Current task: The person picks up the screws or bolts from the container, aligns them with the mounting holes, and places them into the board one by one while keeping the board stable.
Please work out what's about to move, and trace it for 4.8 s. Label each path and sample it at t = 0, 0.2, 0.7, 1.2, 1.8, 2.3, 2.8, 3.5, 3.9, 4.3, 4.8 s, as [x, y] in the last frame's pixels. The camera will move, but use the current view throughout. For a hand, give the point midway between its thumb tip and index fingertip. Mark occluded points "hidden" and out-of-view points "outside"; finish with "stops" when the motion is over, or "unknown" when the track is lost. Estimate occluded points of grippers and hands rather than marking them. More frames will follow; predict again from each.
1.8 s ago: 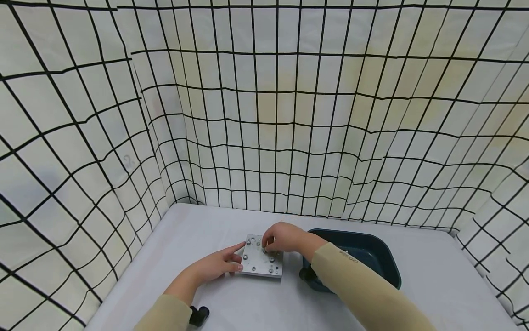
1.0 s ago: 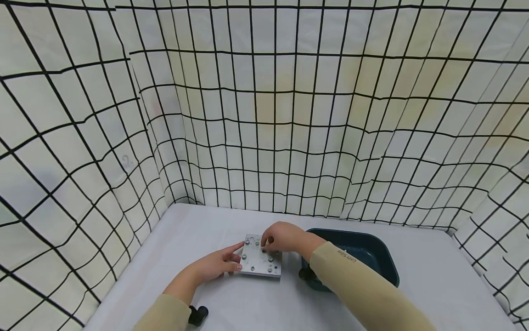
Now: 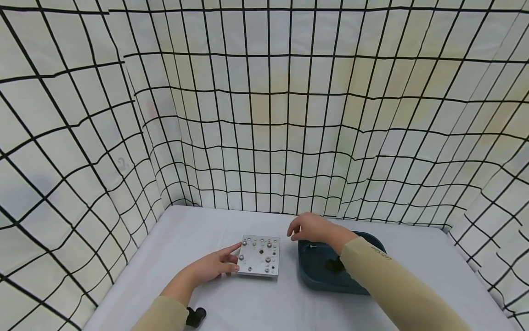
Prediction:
small thin silver screw: hidden hidden [339, 248] hidden hidden [336, 250] [325, 242] [285, 230] [264, 234] [252, 236] [249, 237]
right hand: [280, 238] [293, 238] [325, 244] [329, 250] [331, 254] [327, 248] [315, 239] [274, 228] [254, 233] [241, 235] [238, 237]

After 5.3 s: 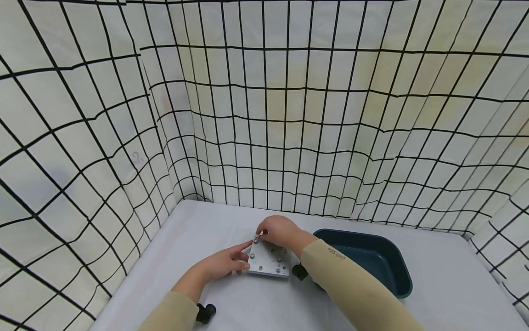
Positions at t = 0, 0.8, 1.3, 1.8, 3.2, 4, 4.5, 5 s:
larger silver bolt: [325, 248] [325, 248] [325, 248] hidden hidden [325, 239] [303, 236] [278, 239]
right hand: [249, 236] [288, 230] [318, 238] [316, 247] [318, 250] [313, 238] [290, 235] [267, 240]

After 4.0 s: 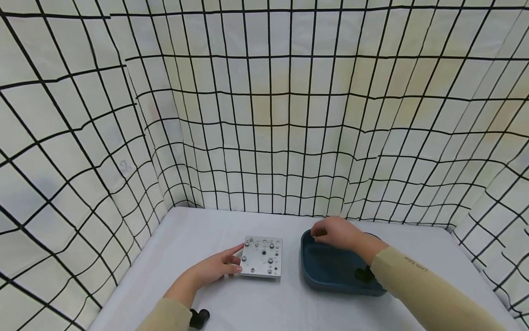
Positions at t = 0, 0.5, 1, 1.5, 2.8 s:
larger silver bolt: [314, 238] [293, 236] [269, 240] [264, 249] [264, 251]
right hand: [302, 237] [280, 236] [257, 242] [254, 249] [262, 244]

